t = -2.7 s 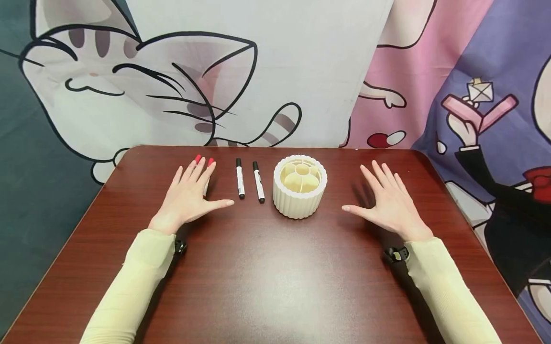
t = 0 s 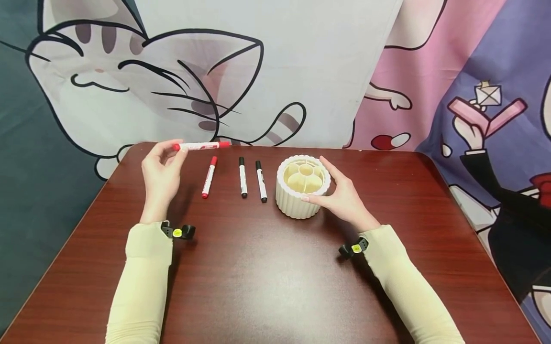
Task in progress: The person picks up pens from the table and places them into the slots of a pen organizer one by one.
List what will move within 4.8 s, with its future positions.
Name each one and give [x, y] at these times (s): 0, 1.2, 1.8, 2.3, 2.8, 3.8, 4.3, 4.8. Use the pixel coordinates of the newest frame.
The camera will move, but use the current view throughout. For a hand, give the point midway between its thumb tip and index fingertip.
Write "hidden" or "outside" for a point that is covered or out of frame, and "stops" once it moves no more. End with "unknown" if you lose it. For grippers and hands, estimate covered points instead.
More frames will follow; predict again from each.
red-capped white marker: [202, 146] [279, 157] [287, 168] [289, 170] [301, 161] stops
left hand: [182, 145] [266, 140] [284, 154] [287, 158] [248, 154] [208, 181] [206, 186] [204, 186]
right hand: [312, 177] [312, 177] [311, 177] [312, 178] [316, 180] [325, 188] [316, 177] [315, 177]

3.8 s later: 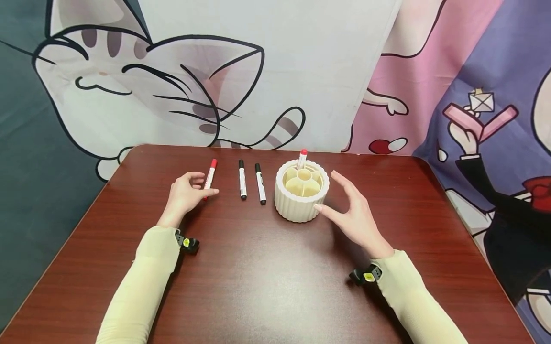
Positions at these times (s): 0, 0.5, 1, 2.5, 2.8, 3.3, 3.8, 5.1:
red-capped white marker: [209, 179] [209, 179] [209, 177] [229, 163] [232, 162] [253, 151] [276, 148] [286, 171]
left hand: [208, 183] [206, 188] [204, 188] [214, 155] [222, 151] [242, 136] [268, 129] [285, 160]
right hand: [324, 190] [314, 180] stops

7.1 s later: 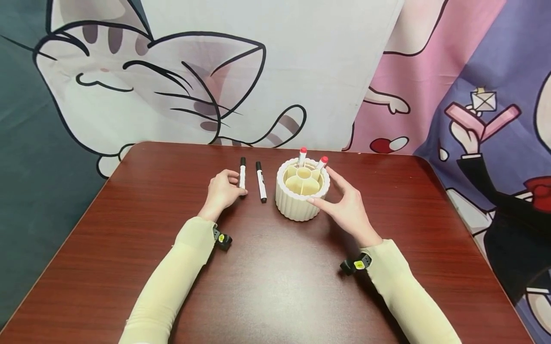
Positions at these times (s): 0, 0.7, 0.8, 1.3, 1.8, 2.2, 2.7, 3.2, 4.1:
black-capped white marker: [243, 176] [241, 173] [239, 171] [232, 163] [230, 154] [233, 150] [242, 150] [254, 153] [281, 158]
left hand: [241, 183] [230, 184] [228, 181] [218, 166] [216, 153] [217, 145] [223, 144] [236, 139] [273, 143]

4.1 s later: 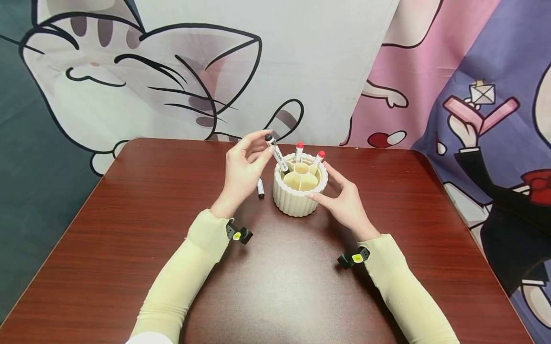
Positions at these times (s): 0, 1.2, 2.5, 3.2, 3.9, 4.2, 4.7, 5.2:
black-capped white marker: [278, 155] [283, 166] [294, 155] stops
black-capped white marker: [260, 187] [260, 187] [260, 187] [257, 178] [247, 173] [243, 165] [249, 152] [271, 160]
left hand: [270, 139] [282, 160] [256, 160] [260, 176] [237, 181] [229, 163] [234, 134] [265, 140]

